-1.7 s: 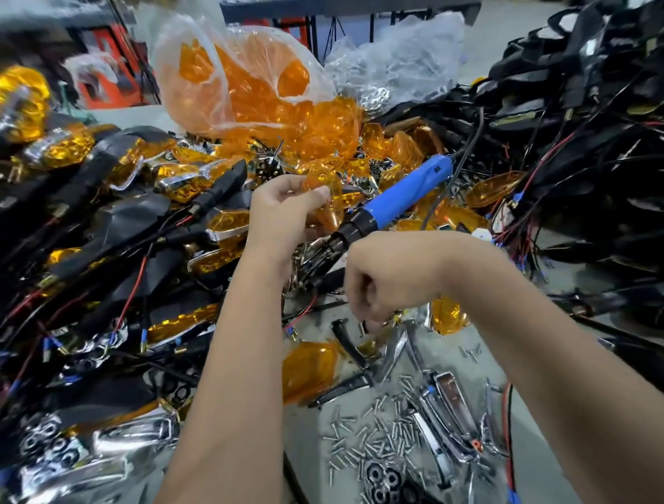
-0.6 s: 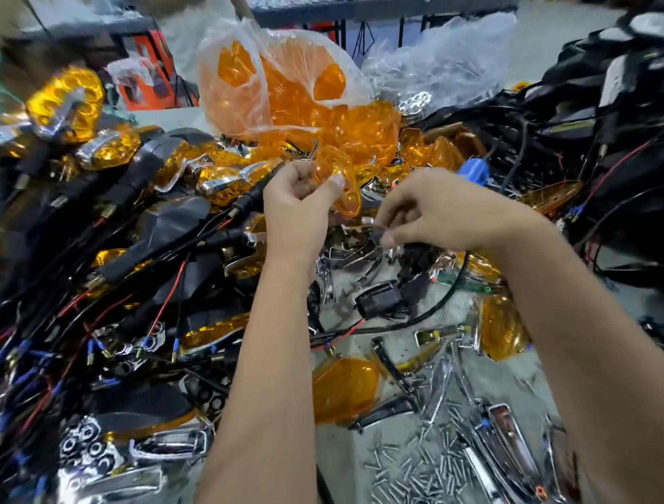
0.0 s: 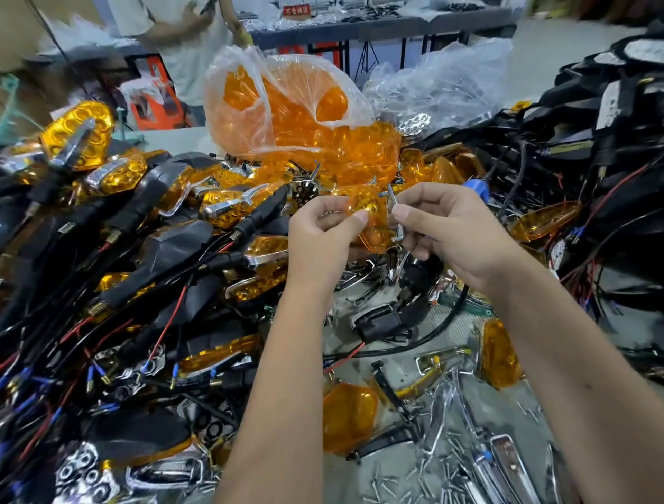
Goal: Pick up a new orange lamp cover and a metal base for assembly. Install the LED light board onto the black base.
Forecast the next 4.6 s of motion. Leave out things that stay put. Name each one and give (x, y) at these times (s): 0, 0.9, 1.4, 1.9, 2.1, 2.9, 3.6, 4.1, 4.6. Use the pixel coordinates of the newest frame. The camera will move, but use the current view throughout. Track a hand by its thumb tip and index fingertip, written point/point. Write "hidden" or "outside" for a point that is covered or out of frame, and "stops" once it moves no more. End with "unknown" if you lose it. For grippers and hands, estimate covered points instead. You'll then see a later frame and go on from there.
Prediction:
orange lamp cover: (371, 216) (362, 254) (355, 262) (370, 235) (372, 232) (389, 222) (464, 277) (471, 330) (471, 330)
chrome trim strip: (395, 213) (369, 240) (358, 251) (386, 225) (389, 229) (410, 225) hidden hidden hidden
black wired lamp base with white LED board: hidden hidden hidden hidden hidden hidden hidden (616, 199) (643, 178)
left hand: (361, 214)/(355, 205) (360, 221)/(372, 233) (356, 233)/(363, 242) (383, 241)/(374, 213) (389, 243)/(374, 219) (405, 234)/(394, 210) (459, 255)/(483, 239) (537, 240)/(563, 242) (553, 219)/(555, 209)
right hand: (394, 212)/(395, 216) (381, 243)/(369, 233) (370, 252)/(359, 240) (393, 220)/(383, 215) (391, 228)/(384, 220) (400, 234)/(416, 217) (500, 173)/(516, 194) (624, 217)/(601, 161) (602, 195)/(632, 139)

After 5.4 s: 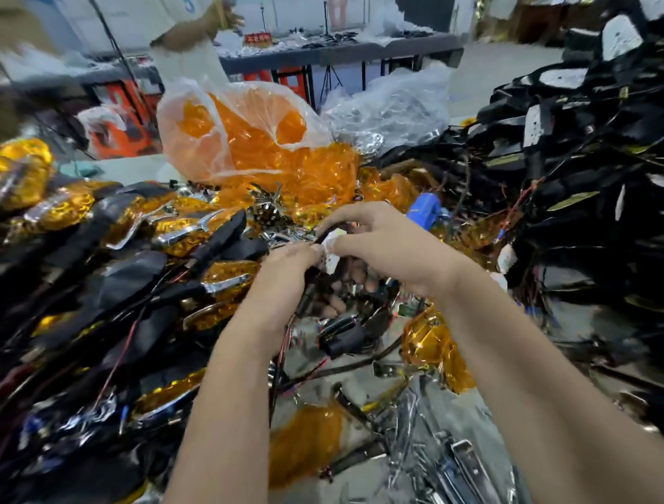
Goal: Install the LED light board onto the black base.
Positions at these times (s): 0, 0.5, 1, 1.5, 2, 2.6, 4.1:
black wired lamp base with white LED board: (332, 253) (342, 249) (315, 232) (322, 231) (324, 235) (326, 234) (349, 218)
left hand: (321, 249)/(334, 261) (346, 250)/(353, 256) (312, 231)/(323, 210) (315, 227)/(322, 216) (305, 221)/(319, 214) (302, 226)/(316, 217) (336, 235)/(352, 240)
right hand: (332, 243)/(319, 238) (339, 226)/(346, 247) (333, 215)/(340, 225) (334, 230)/(332, 250) (333, 231)/(333, 245) (330, 229)/(339, 242) (347, 200)/(354, 203)

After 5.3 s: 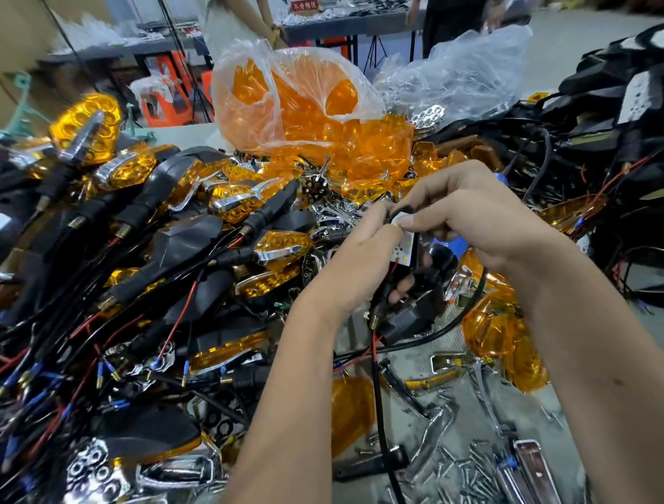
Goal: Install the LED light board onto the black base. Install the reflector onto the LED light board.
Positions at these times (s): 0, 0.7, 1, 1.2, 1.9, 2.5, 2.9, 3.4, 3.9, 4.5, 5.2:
black wired lamp base with white LED board: (403, 243) (371, 232) (343, 229) (343, 230) (374, 222) (371, 221) (375, 229) (381, 244) (382, 241) (380, 232) (381, 233)
chrome multi-hole reflector: (315, 186) (315, 186) (315, 186) (316, 185) (433, 206) (464, 199) (421, 208) (387, 230) (382, 232) (383, 217) (382, 224)
left hand: (396, 232)/(415, 223) (370, 218)/(388, 191) (336, 220)/(355, 220) (337, 222)/(352, 227) (369, 217)/(382, 214) (369, 216)/(384, 211) (376, 222)/(379, 209) (367, 220)/(394, 219) (378, 209)/(406, 208) (373, 221)/(396, 211) (367, 212)/(391, 212)
right hand: (400, 224)/(402, 225) (363, 205)/(367, 212) (314, 184)/(312, 160) (331, 182)/(316, 169) (446, 200)/(461, 195) (458, 132)/(452, 189) (406, 213)/(411, 194) (375, 230)/(360, 207) (375, 237)/(368, 197) (378, 220)/(377, 185) (379, 225)/(372, 190)

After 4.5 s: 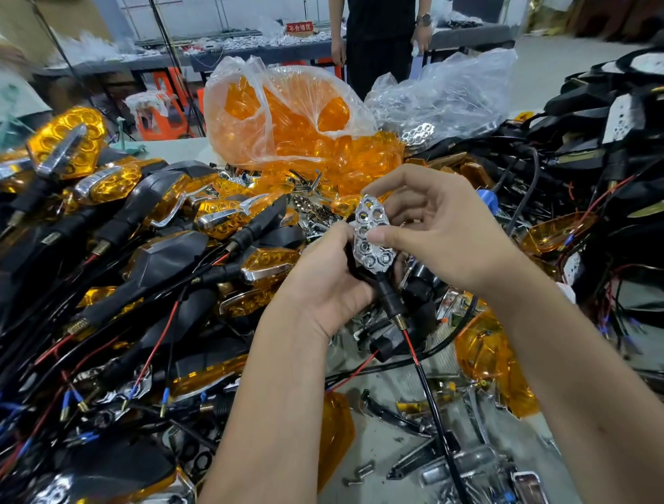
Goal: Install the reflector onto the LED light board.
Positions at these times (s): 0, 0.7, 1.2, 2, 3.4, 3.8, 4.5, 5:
black wired lamp base with white LED board: (370, 249) (371, 250) (372, 251) (363, 236) (361, 224) (385, 241) (375, 236) (377, 234)
chrome multi-hole reflector: (372, 235) (371, 243) (370, 244) (361, 230) (436, 213) (421, 208) stops
left hand: (364, 238)/(386, 228) (357, 228)/(381, 228) (355, 224)/(383, 222) (363, 223)/(372, 194) (364, 212)/(382, 196) (386, 233)/(380, 238) (378, 231)/(389, 236) (377, 235)/(379, 247)
right hand: (368, 238)/(366, 202) (368, 243)/(361, 207) (364, 248)/(359, 213) (359, 234)/(377, 188) (415, 203)/(424, 190) (384, 207)/(389, 222) (391, 211)/(390, 221) (391, 210)/(390, 218)

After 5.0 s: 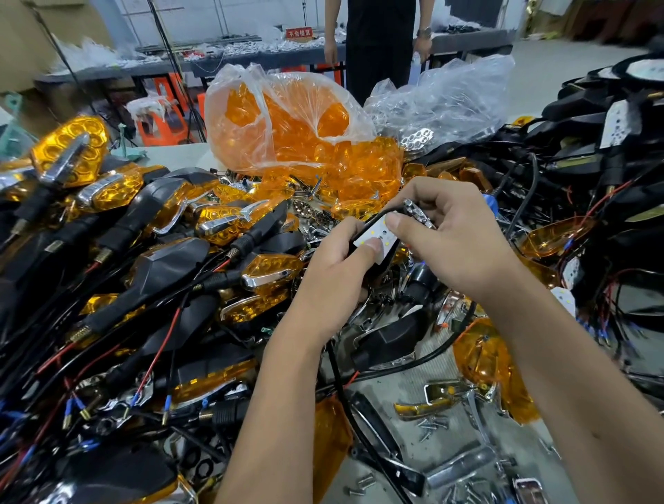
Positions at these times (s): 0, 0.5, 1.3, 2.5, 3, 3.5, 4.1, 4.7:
black wired lamp base with white LED board: (377, 240) (379, 272) (362, 248) (372, 264) (362, 260) (362, 241) (364, 242) (369, 243)
chrome multi-hole reflector: (417, 214) (404, 233) (423, 227) (373, 256) (361, 254) (359, 234) (362, 237) (368, 240)
left hand: (377, 240)/(379, 253) (385, 259)/(396, 253) (357, 243)/(380, 239) (370, 238)/(395, 236) (360, 232)/(391, 230) (357, 213)/(377, 208) (358, 215)/(362, 220) (364, 229)/(364, 222)
right hand: (390, 216)/(390, 224) (382, 242)/(380, 247) (410, 216)/(408, 213) (365, 242)/(372, 226) (357, 257)/(364, 211) (355, 235)/(381, 210) (356, 239)/(379, 253) (361, 243)/(361, 256)

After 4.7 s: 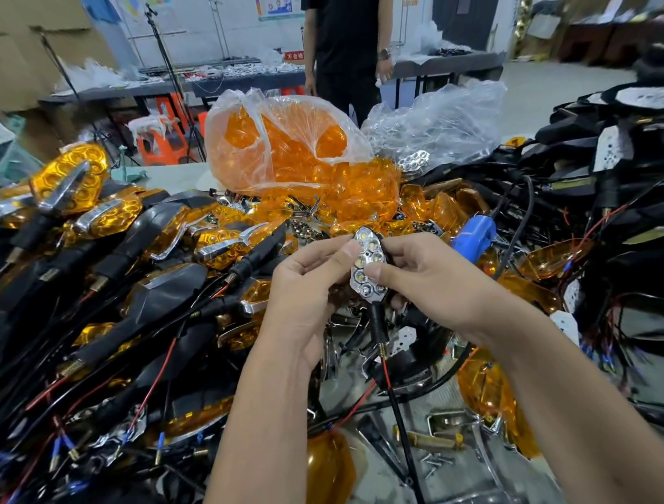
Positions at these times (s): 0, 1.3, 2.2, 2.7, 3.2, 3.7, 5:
black wired lamp base with white LED board: (368, 268) (366, 274) (366, 282) (362, 280) (341, 284) stops
chrome multi-hole reflector: (367, 265) (365, 271) (366, 279) (363, 278) (341, 282) stops
left hand: (363, 255)/(363, 247) (364, 248)/(365, 250) (361, 259)/(359, 259) (359, 227)/(382, 232) (331, 233)/(356, 251) (344, 230)/(361, 250) (339, 237)/(361, 248)
right hand: (361, 268)/(360, 281) (357, 274)/(370, 285) (365, 262)/(405, 294) (351, 258)/(363, 276) (342, 282)/(346, 275) (348, 282)/(355, 267) (337, 281)/(347, 277)

